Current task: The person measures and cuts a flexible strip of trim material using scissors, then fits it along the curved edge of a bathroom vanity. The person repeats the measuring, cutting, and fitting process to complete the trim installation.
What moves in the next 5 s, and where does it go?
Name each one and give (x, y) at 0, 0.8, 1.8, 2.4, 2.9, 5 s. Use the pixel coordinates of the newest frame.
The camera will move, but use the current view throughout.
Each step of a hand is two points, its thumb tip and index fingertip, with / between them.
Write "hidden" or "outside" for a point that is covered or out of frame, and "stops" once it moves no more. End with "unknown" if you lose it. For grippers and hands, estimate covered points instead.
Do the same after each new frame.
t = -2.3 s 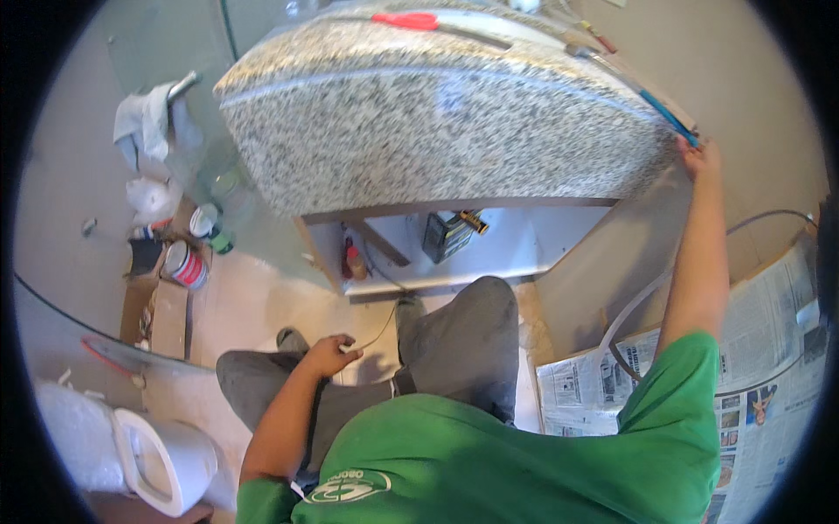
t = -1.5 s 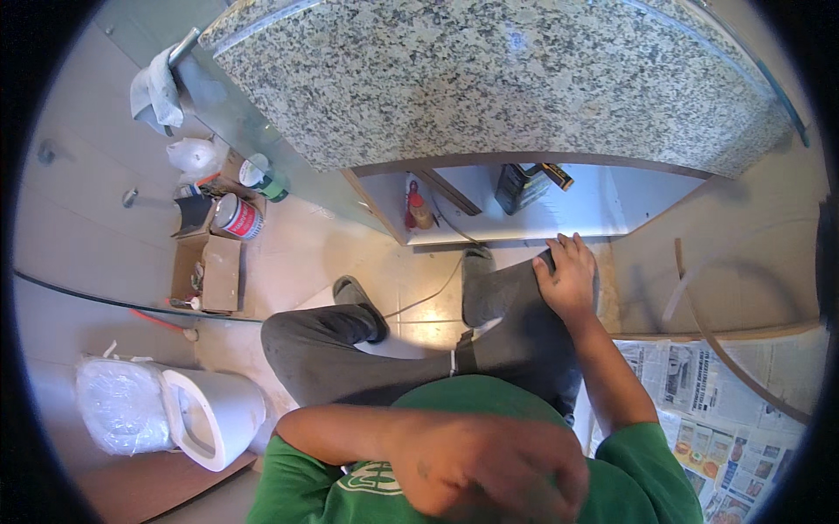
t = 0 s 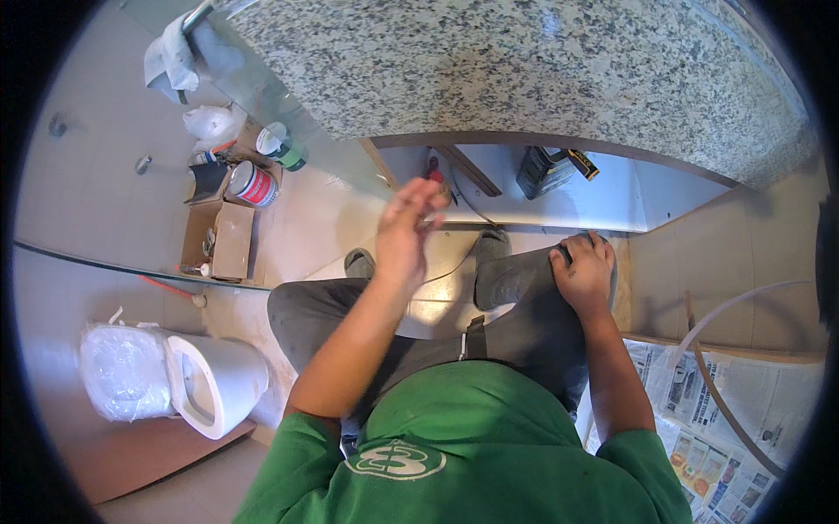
left hand: (420, 195)/(425, 181) (395, 223)/(378, 200) (438, 271)/(432, 275) (438, 269)/(429, 269) (444, 270)/(436, 269) (475, 298)/(481, 279)
right hand: (557, 255)/(567, 243) (546, 258)/(557, 250) (723, 253)/(714, 250) unknown

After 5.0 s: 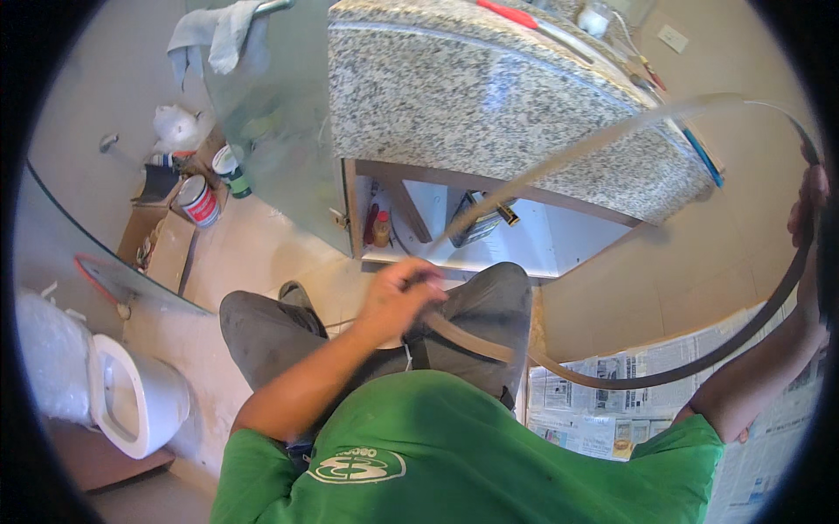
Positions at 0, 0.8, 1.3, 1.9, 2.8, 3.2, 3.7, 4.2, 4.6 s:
long flexible wood-grain trim strip: (734, 100) (402, 211) (270, 148) (366, 61) (219, 90) (223, 107) (173, 159) (38, 290) hidden
left hand: (432, 289)/(435, 276) (156, 342)/(160, 348) (186, 343)/(191, 336) (148, 214)/(157, 196) (171, 289)/(178, 273) (187, 283)/(198, 265) (163, 271)/(181, 263) (154, 283)/(175, 261) (187, 298)/(209, 281)
right hand: (803, 160)/(794, 174) (678, 200)/(665, 176) (638, 212)/(639, 224) (601, 216)/(595, 223) (422, 194)/(407, 218) (383, 203)/(371, 230) (405, 259)/(384, 243) (376, 270)/(368, 266) (384, 228)/(377, 248)

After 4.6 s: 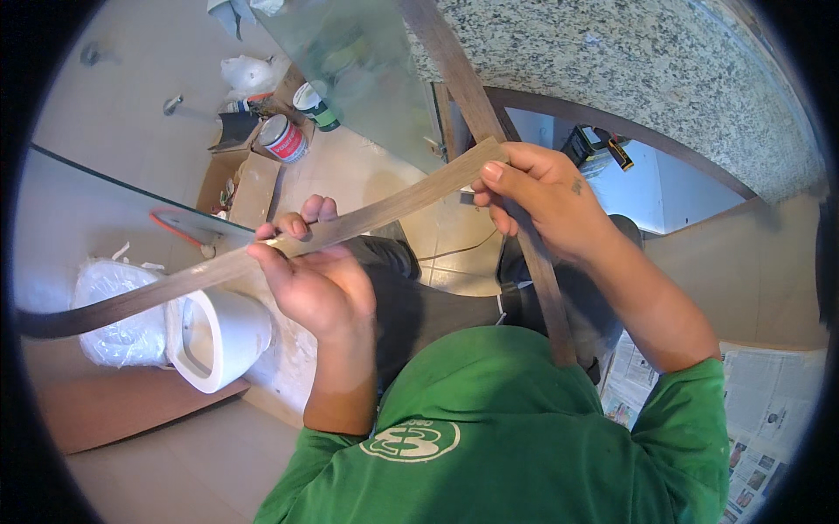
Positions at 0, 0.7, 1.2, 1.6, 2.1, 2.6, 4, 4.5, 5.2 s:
long flexible wood-grain trim strip: (79, 320) (295, 209) (207, 219) (264, 301) (270, 294) (282, 278) (421, 239) (434, 212) (588, 320)
left hand: (247, 252)/(272, 231) (443, 276)/(427, 225) (452, 220)/(431, 202) (407, 138)/(382, 139) (397, 130)/(384, 126) (396, 146)/(450, 140) unknown
right hand: (486, 166)/(477, 189) (460, 216)/(473, 240) (485, 245)/(522, 254) (490, 294)/(517, 285) (514, 285)/(506, 262) (574, 296)/(552, 266) (609, 328)/(601, 304) (585, 382)/(605, 371) (618, 226)/(623, 104)

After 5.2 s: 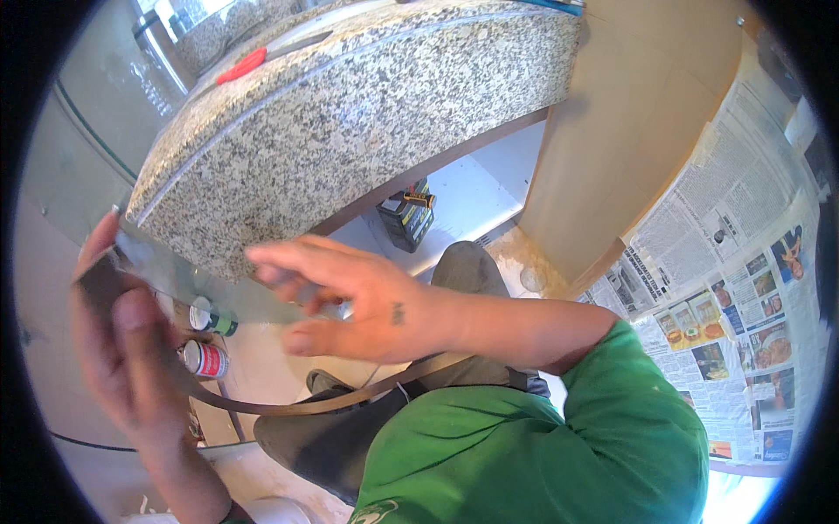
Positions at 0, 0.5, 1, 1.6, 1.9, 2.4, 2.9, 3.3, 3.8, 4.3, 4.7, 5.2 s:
long flexible wood-grain trim strip: (341, 401) (343, 425) (318, 402) (322, 301) (374, 296) (451, 324) (311, 388) (283, 411) (343, 366) (347, 363) stops
left hand: (122, 304)/(94, 236) (256, 255)/(190, 178) (324, 297)/(318, 278) (274, 346)/(273, 343) (308, 364)/(309, 365) (294, 361)/(303, 364) (179, 386)/(186, 381) (148, 411)/(163, 404) (249, 375)/(263, 378) (261, 374)/(276, 377) stops
right hand: (289, 349)/(259, 265) (231, 218)/(228, 209) (338, 102)/(321, 128) (645, 18)/(609, 7) (705, 38)/(679, 22) (740, 36)/(712, 15) (615, 32)/(584, 23) (508, 59)/(482, 62) (435, 243)/(441, 259) (439, 242)/(445, 254) (438, 246)/(446, 253) (442, 255)/(446, 249)

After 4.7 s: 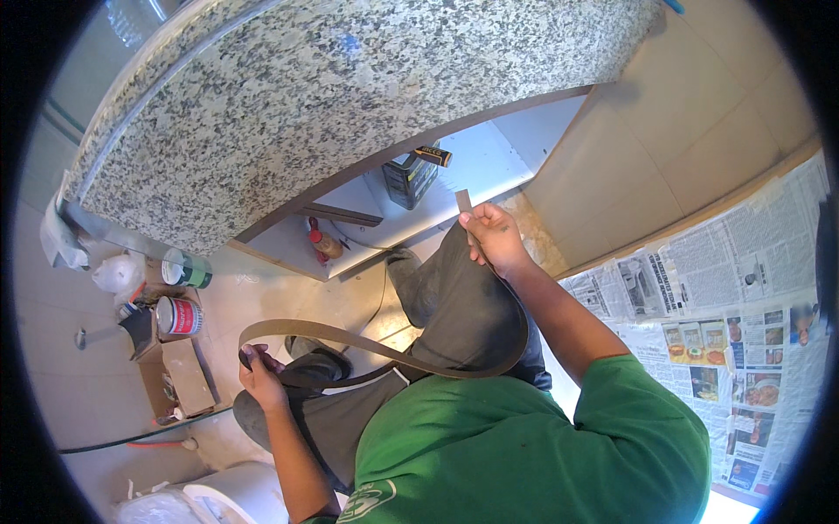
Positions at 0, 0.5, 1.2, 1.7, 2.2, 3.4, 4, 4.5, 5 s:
long flexible wood-grain trim strip: (347, 337) (347, 337) (345, 338) (345, 338) (344, 337) (344, 336) (312, 365) (318, 248) (262, 279)
right hand: (461, 215)/(467, 224) (464, 226)/(468, 219) (463, 226)/(467, 220) (463, 225)/(468, 221) (463, 226)/(468, 220) (463, 226)/(466, 220) (518, 184)/(521, 187) (589, 165)/(588, 172) (570, 179)/(569, 181)

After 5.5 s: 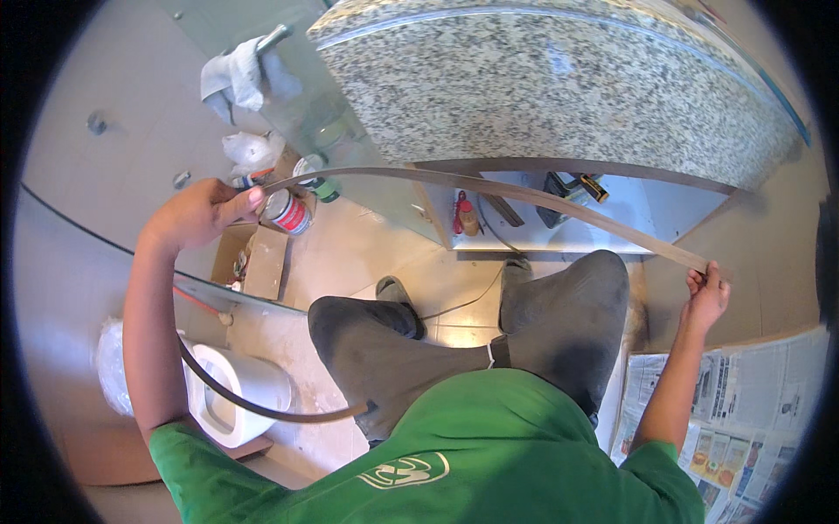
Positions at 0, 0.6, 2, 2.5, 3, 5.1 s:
long flexible wood-grain trim strip: (400, 173) (376, 149) (450, 254) (545, 266) (579, 280) (569, 293)
left hand: (263, 195)/(241, 224) (271, 201)/(273, 261) (315, 323)/(295, 296) (288, 304)/(284, 321) (314, 323)/(311, 336) (315, 328)/(313, 337)
right hand: (713, 262)/(711, 271) (737, 258)/(734, 262) (743, 248)/(738, 245) (775, 203)/(772, 195) (777, 198)/(772, 186) (765, 213)/(730, 182)

